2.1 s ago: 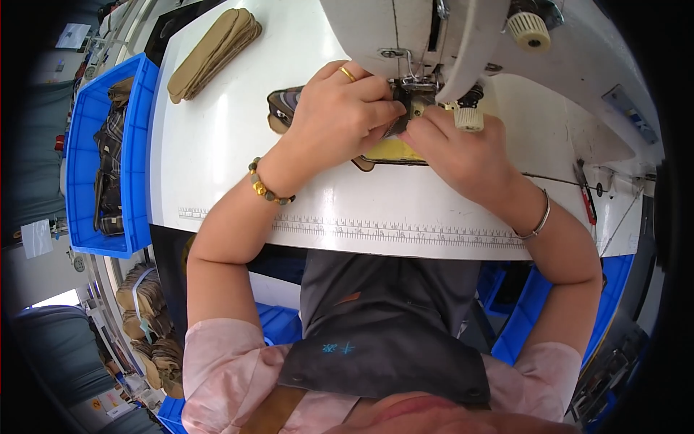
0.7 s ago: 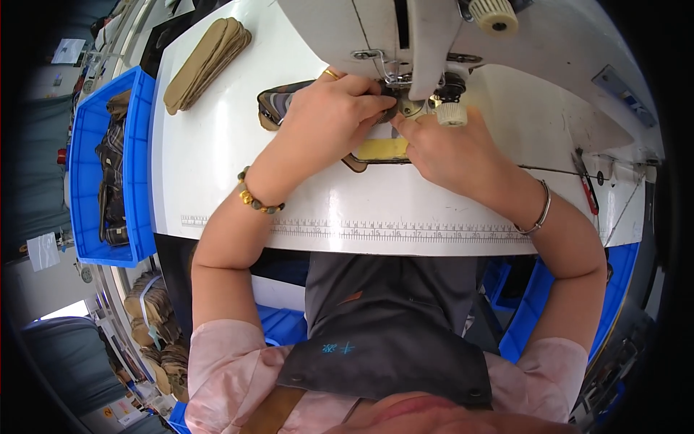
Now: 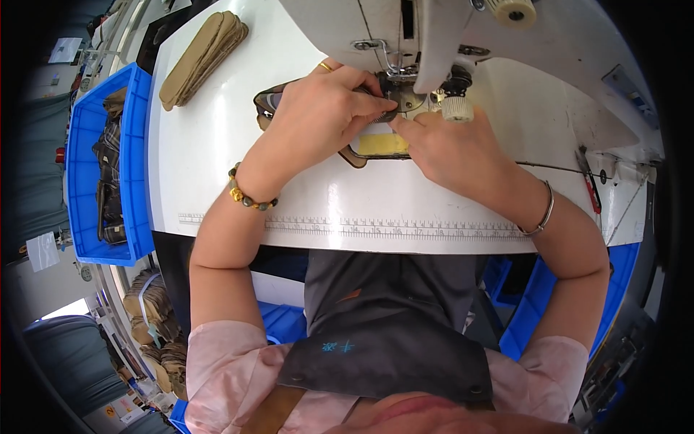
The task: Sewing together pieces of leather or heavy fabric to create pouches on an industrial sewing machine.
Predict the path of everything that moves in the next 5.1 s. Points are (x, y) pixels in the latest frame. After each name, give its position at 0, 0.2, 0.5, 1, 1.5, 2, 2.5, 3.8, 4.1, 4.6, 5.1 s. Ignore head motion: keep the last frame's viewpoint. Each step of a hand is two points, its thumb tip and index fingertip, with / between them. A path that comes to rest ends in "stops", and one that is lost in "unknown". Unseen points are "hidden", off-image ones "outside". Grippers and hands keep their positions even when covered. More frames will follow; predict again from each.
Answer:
plaid zippered pouch with tan lining: (304, 105) (309, 107) (318, 111) (340, 137) (342, 150) (349, 156) (343, 150) (361, 155) (362, 154) (370, 166) (367, 160)
left hand: (371, 112)/(387, 102) (371, 108)/(387, 98) (371, 104)/(384, 91) (365, 109)/(380, 96) (370, 110)/(380, 98) (373, 107)/(382, 93) (345, 103)/(358, 92) (343, 97)/(343, 83) (344, 94)/(353, 83) (372, 122)/(394, 106) (363, 125)/(394, 110)
right hand: (417, 134)/(411, 127) (416, 131)/(409, 124) (406, 124)/(411, 121) (417, 132)/(412, 128) (419, 129)/(416, 130) (414, 125)/(406, 118) (413, 127)/(413, 123) (402, 154)/(391, 141) (413, 128)/(413, 124) (398, 139)/(411, 135) (404, 164)/(406, 158)

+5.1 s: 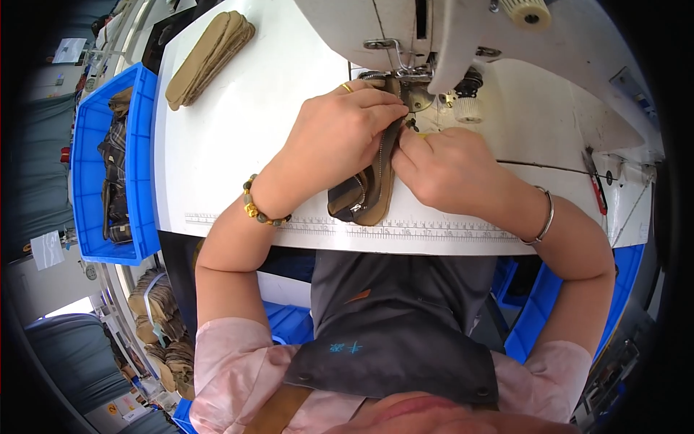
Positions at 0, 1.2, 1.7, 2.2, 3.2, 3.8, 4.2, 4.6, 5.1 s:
plaid zippered pouch with tan lining: (374, 161) (380, 153) (379, 141) (376, 117) (375, 108) (381, 100) (379, 96) (375, 86) (365, 82)
left hand: (370, 125)/(401, 110) (368, 144)/(397, 127) (383, 135)/(400, 118) (388, 169)/(396, 151) (388, 116)/(397, 111) (383, 132)/(401, 123) (377, 117)/(395, 105) (378, 132)/(403, 101) (377, 123)/(380, 111)
right hand: (411, 165)/(414, 158) (409, 192)/(412, 179) (417, 180)/(419, 162) (420, 208)/(427, 200) (422, 169)/(420, 151) (418, 181)/(418, 161) (409, 154)/(406, 134) (414, 147)/(408, 129) (417, 149)/(402, 124)

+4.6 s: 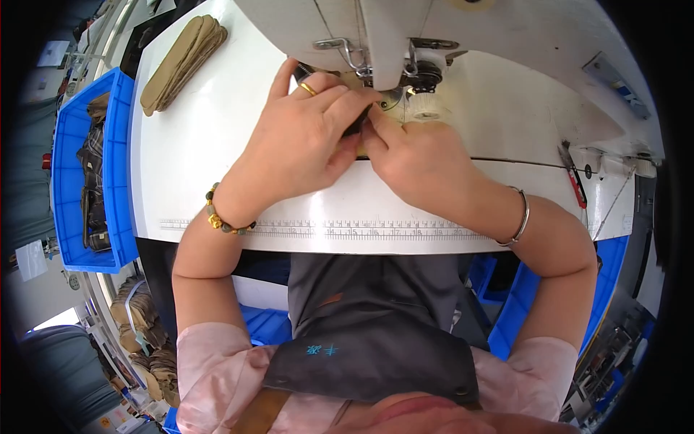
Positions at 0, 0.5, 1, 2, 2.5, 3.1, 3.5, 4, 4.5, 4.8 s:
left hand: (345, 133)/(370, 101) (343, 123)/(346, 112) (340, 126)/(349, 108) (336, 116)/(354, 94) (342, 132)/(353, 116) (354, 131)/(366, 119) (356, 118)/(363, 104) (336, 123)/(355, 107) (338, 114)/(364, 105) (342, 116)/(361, 100)
right hand: (383, 147)/(376, 129) (386, 148)/(370, 124) (381, 146)/(366, 117) (387, 148)/(378, 124) (387, 152)/(388, 140) (391, 151)/(395, 149) (392, 141)/(396, 141) (390, 139)/(385, 127) (392, 141)/(391, 133) (391, 142)/(391, 136)

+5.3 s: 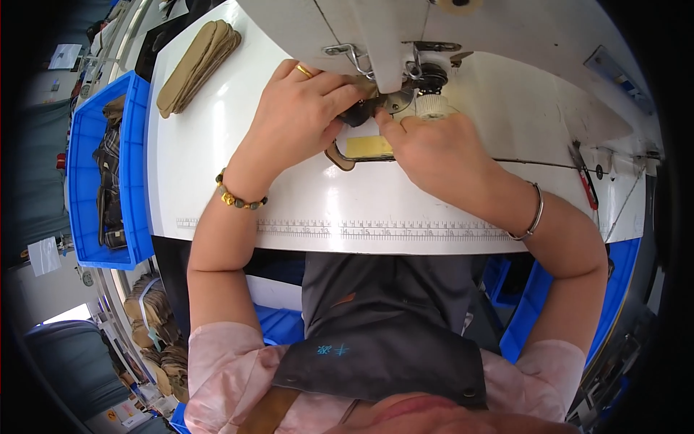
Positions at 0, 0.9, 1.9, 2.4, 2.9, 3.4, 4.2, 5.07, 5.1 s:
plaid zippered pouch with tan lining: (349, 91) (349, 91) (351, 93) (351, 90) (347, 82) (348, 82) (324, 77) (316, 73) (316, 73)
left hand: (330, 118)/(358, 95) (343, 123)/(370, 112) (333, 124)/(359, 106) (333, 120)/(360, 100) (349, 119)/(373, 115) (359, 125)/(373, 118) (349, 119)/(369, 106) (359, 124)/(369, 112) (359, 124)/(369, 112)
right hand: (405, 141)/(403, 134) (404, 144)/(388, 121) (399, 137)/(402, 132) (387, 111)/(382, 103) (409, 126)/(407, 123) (412, 134)/(415, 135) (418, 133)/(420, 134) (411, 130)/(413, 130) (410, 130)/(412, 130)

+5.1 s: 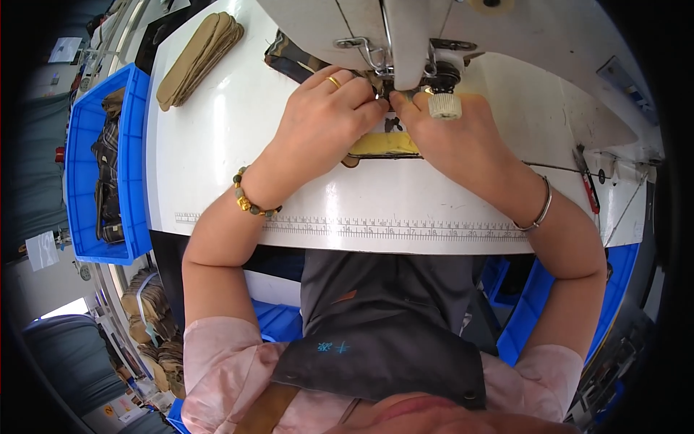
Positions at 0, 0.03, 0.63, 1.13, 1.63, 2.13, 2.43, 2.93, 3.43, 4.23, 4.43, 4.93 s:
plaid zippered pouch with tan lining: (320, 67) (320, 67) (311, 78) (308, 80) (307, 83) (313, 79) (307, 132) (406, 198) (582, 306) (582, 306) (582, 306) hidden
tan oval fabric panel: (196, 59) (196, 59) (196, 59) (196, 59) (196, 59) (196, 59) (196, 59) (196, 59) (196, 59) (196, 59) (201, 53) (292, 153)
left hand: (364, 120)/(374, 108) (364, 120)/(374, 108) (360, 116)/(370, 105) (363, 120)/(374, 106) (360, 116)/(374, 96) (346, 117)/(362, 98) (340, 191)/(356, 175) (382, 265)/(380, 260) (284, 181)/(283, 170) (204, 51)/(197, 50) (205, 57)/(204, 57) (293, 144)/(285, 142)
right hand: (416, 128)/(418, 128) (415, 128)/(417, 128) (426, 126)/(431, 127) (418, 123)/(418, 126) (419, 130)/(418, 132) (421, 128)/(421, 130) (385, 151)/(391, 161) (477, 251)/(467, 218) (591, 339)/(599, 337) (391, 159)/(399, 164) (409, 165)/(415, 168) (417, 186)/(415, 171)

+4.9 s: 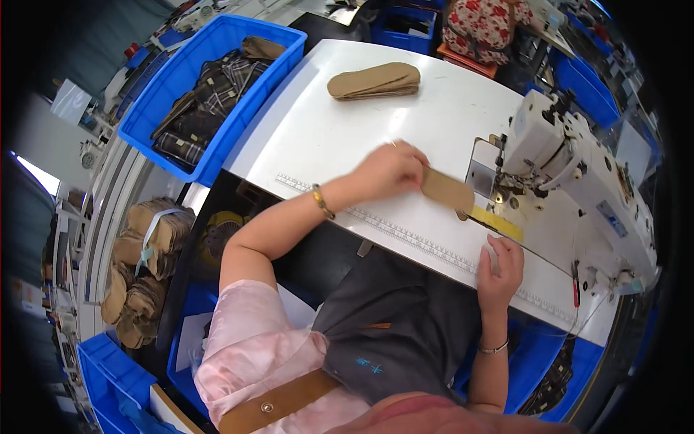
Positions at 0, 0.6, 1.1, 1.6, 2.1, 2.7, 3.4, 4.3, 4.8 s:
tan oval fabric panel: (439, 187) (446, 199) stops
bunch of plaid pouch shells: (230, 81) (226, 80) (238, 72) (241, 71) (226, 30) (283, 121) stops
dark plaid pouch shell: hidden hidden hidden hidden hidden (238, 66) (238, 66) (238, 57) (285, 94)
left hand: (412, 184)/(409, 179) (254, 74)/(226, 84) (261, 74)/(235, 83) (252, 73)/(248, 75) (232, 49)/(216, 41) (293, 109)/(282, 116) (258, 63)/(266, 48) (242, 66)/(236, 57) (307, 101)/(296, 86)
right hand: (482, 248)/(486, 237) (446, 257)/(467, 228) (443, 266)/(464, 237) (441, 260)/(461, 232) (437, 258)/(454, 230) (456, 264)/(467, 234) (458, 270)/(469, 241) (462, 269)/(469, 239) (478, 251)/(478, 225)

